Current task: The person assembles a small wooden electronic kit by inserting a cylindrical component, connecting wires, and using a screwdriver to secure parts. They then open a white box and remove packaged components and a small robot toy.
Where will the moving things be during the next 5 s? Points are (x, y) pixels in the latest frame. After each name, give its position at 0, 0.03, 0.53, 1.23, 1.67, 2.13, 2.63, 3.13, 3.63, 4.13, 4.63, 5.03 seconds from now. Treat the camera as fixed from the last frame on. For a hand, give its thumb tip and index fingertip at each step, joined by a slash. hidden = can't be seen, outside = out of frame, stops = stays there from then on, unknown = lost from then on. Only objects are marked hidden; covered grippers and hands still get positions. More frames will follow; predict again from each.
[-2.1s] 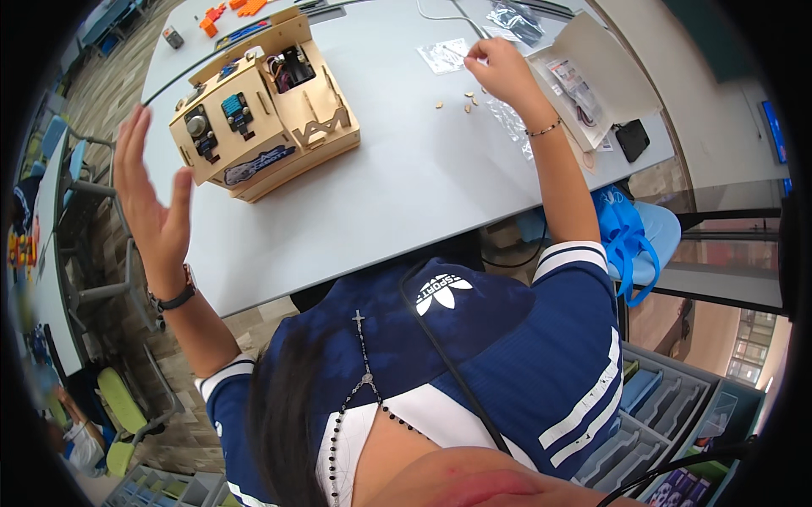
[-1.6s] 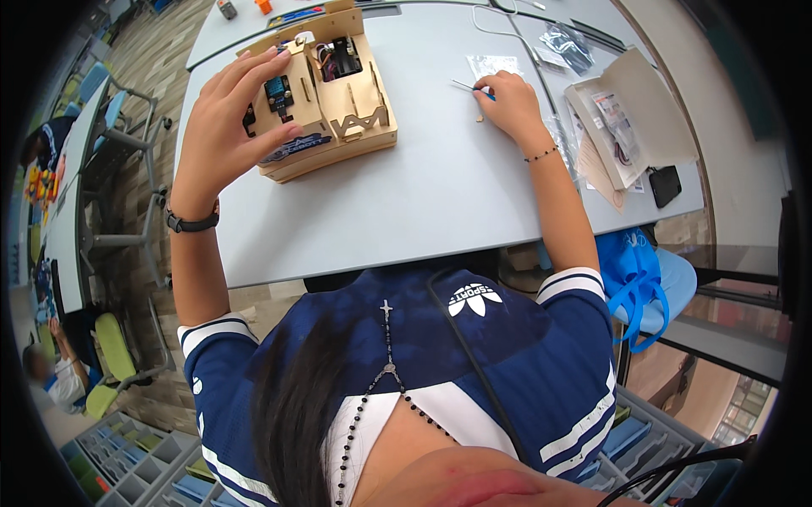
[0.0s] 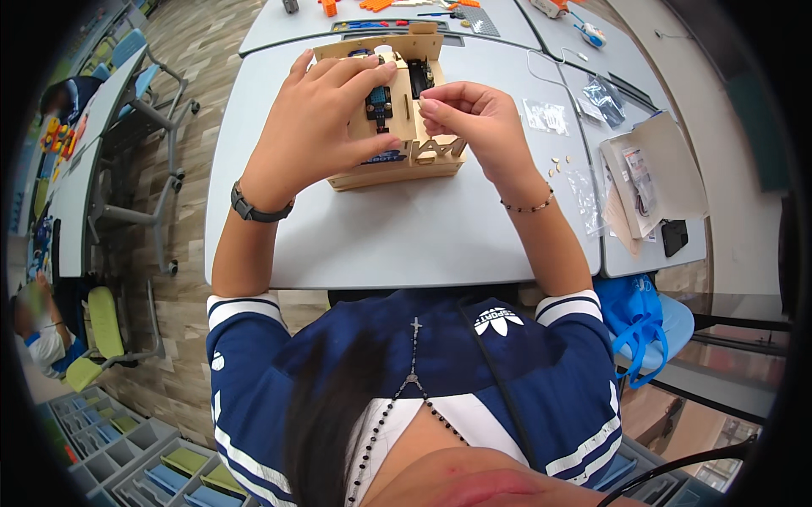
wooden house model with sensors: (396, 112) (396, 110) (396, 105) (399, 100) (401, 98) (400, 102) (384, 99) (373, 100) (373, 100) (373, 100) (373, 100) (361, 78)
small wooden peg: (420, 104) (418, 104) (420, 107) (420, 90) (421, 88) (415, 89) hidden hidden hidden hidden hidden hidden
small wooden peg: hidden hidden hidden hidden hidden hidden hidden (549, 159) (461, 210) (390, 202) (306, 115) (296, 121)
left hand: (387, 132)/(391, 70) (387, 133)/(393, 70) (393, 133)/(400, 66) (402, 116)/(397, 51) (401, 115)/(393, 49) (401, 115)/(394, 52) (385, 113)/(377, 49) (368, 106)/(362, 40) (438, 225)/(455, 191) (371, 196)/(375, 180) (311, 127)/(300, 110) (298, 130)/(290, 115)
right hand: (429, 106)/(424, 100) (425, 104)/(422, 100) (423, 111)/(422, 103) (419, 105)/(422, 97) (412, 95)/(422, 87) (411, 97)/(413, 91) (547, 155)/(551, 157) (546, 165)/(552, 169) (480, 209)/(466, 209) (426, 207)/(412, 206) (432, 179)/(424, 171) (359, 148)/(358, 131)

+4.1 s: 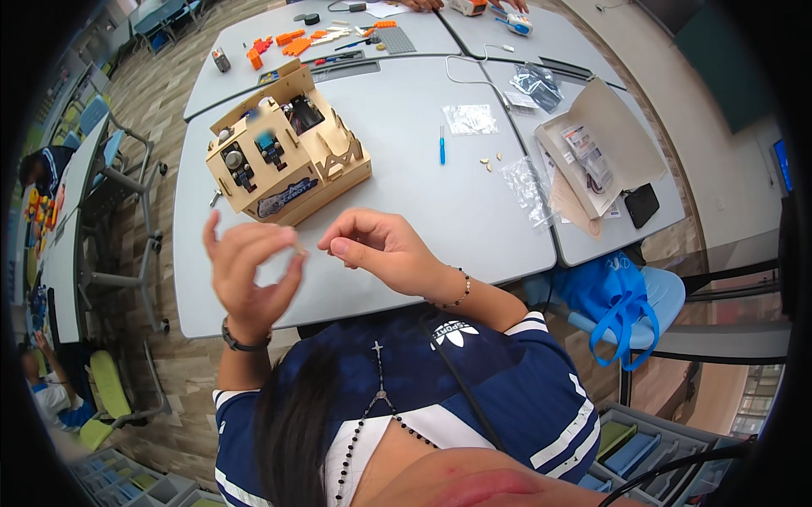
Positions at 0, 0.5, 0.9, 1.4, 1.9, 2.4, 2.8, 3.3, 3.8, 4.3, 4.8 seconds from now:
wooden house model with sensors: (287, 150) (287, 150) (276, 136) (296, 129) stops
small wooden peg: (302, 251) (229, 184) (224, 190) (223, 193) hidden hidden hidden hidden hidden hidden hidden
left hand: (289, 248)/(281, 236) (235, 194)/(224, 180) (227, 198)/(218, 186) (224, 206)/(219, 197) (213, 200)/(210, 196) (210, 198)/(207, 194) (209, 201)/(208, 196) (206, 197)/(204, 195) (206, 200)/(205, 198) (206, 195)/(201, 193) (204, 192)/(200, 189)
right hand: (335, 249)/(325, 250) (339, 221)/(333, 214) (270, 208)/(266, 193) (236, 203)/(244, 193) (225, 198)/(237, 192) (225, 195)/(237, 192) (226, 196)/(239, 194) (224, 201)/(231, 194) stops

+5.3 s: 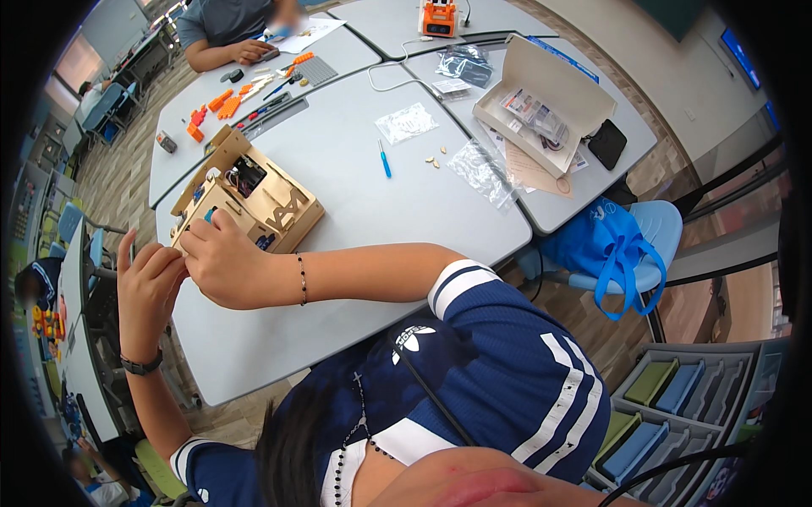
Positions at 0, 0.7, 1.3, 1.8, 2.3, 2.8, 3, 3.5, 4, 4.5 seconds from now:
wooden house model with sensors: (250, 191) (263, 174) (265, 175) (264, 173) (262, 171) (260, 169) (261, 169) (257, 172) (241, 179) (248, 175)
left hand: (182, 271)/(178, 263) (221, 251)/(213, 243) (210, 254)/(208, 244) (213, 251)/(211, 245) (211, 253)/(208, 253) (209, 252)/(207, 251) (210, 251)/(207, 252) (210, 252)/(208, 250) (226, 249)/(224, 239) (220, 247)/(219, 243)
right hand: (201, 274)/(200, 262) (245, 250)/(251, 243) (237, 249)/(243, 244) stops

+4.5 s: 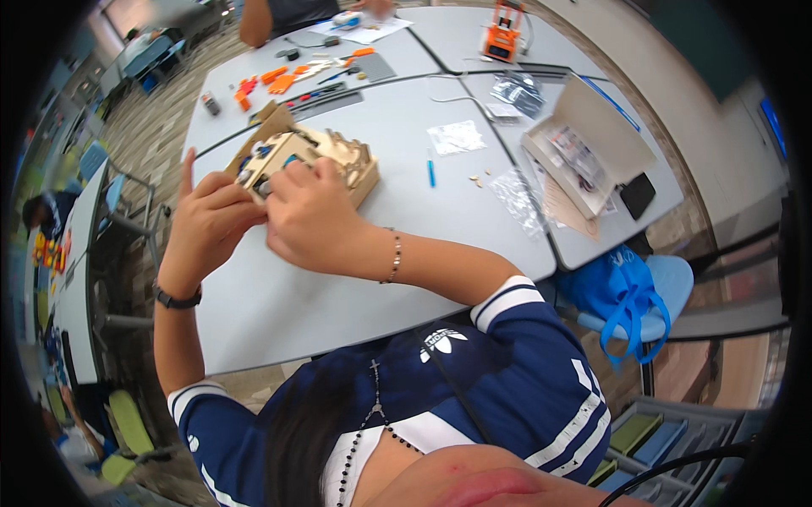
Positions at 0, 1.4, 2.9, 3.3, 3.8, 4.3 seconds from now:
wooden house model with sensors: (301, 152) (310, 154) (302, 155) (302, 155) (293, 157) (280, 163)
left hand: (255, 217)/(257, 212) (251, 223)/(244, 221) (254, 221)/(250, 216) (256, 223)/(257, 215) (259, 224)/(257, 215) (267, 235)/(263, 222)
right hand: (274, 224)/(282, 216) (274, 228)/(287, 220) (276, 230)/(289, 220) (276, 231)/(288, 220) (280, 232)/(288, 221) (298, 243)/(293, 227)

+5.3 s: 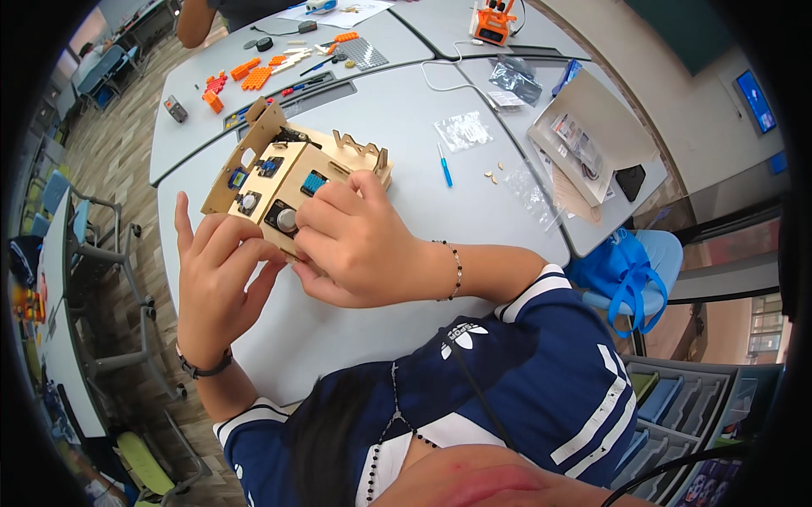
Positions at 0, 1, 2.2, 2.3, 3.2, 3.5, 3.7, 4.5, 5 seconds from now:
wooden house model with sensors: (294, 177) (310, 173) (311, 172) (311, 172) (293, 203) stops
left hand: (270, 262)/(268, 261) (263, 255)/(259, 255) (267, 256)/(267, 252) (266, 255)/(267, 250) (286, 246)/(282, 244) (286, 245)/(283, 242) (284, 245)/(280, 243) (284, 246)/(282, 241) (283, 245)/(290, 236)
right hand: (307, 265)/(316, 253) (299, 259)/(312, 250) (300, 258)/(314, 252) (300, 259)/(312, 252) (317, 247)/(329, 242) (322, 244)/(330, 241) (324, 244)/(330, 241) (317, 251)/(327, 240) (314, 250)/(325, 241)

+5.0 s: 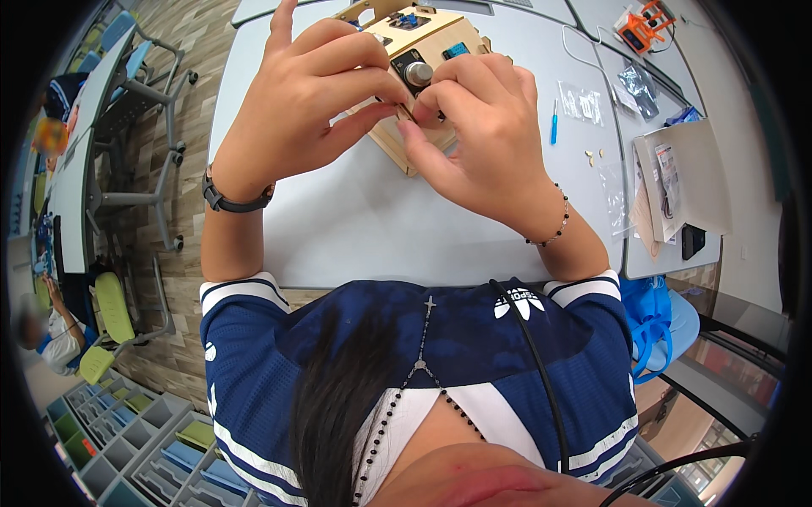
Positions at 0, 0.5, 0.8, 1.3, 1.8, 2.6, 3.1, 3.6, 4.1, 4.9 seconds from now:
wooden house model with sensors: (416, 70) (421, 51) (415, 52) (431, 45) (434, 43) (411, 63) (417, 55) (416, 54) (458, 60) (454, 53)
left hand: (379, 104)/(397, 95) (385, 116)/(388, 109) (378, 107)/(377, 102) (370, 87)/(377, 92) (350, 75)/(348, 87) (362, 70)/(387, 78) (369, 80)/(376, 78) (362, 73)/(376, 75) (325, 83)/(337, 79) (343, 77)/(354, 70)
right hand: (413, 124)/(431, 119) (407, 124)/(425, 118) (397, 120)/(416, 115) (396, 109)/(412, 105) (391, 110)/(406, 101) (398, 98)/(420, 98) (400, 99)/(416, 98) (404, 96)/(423, 101) (370, 98)/(376, 89) (383, 93)/(394, 84)

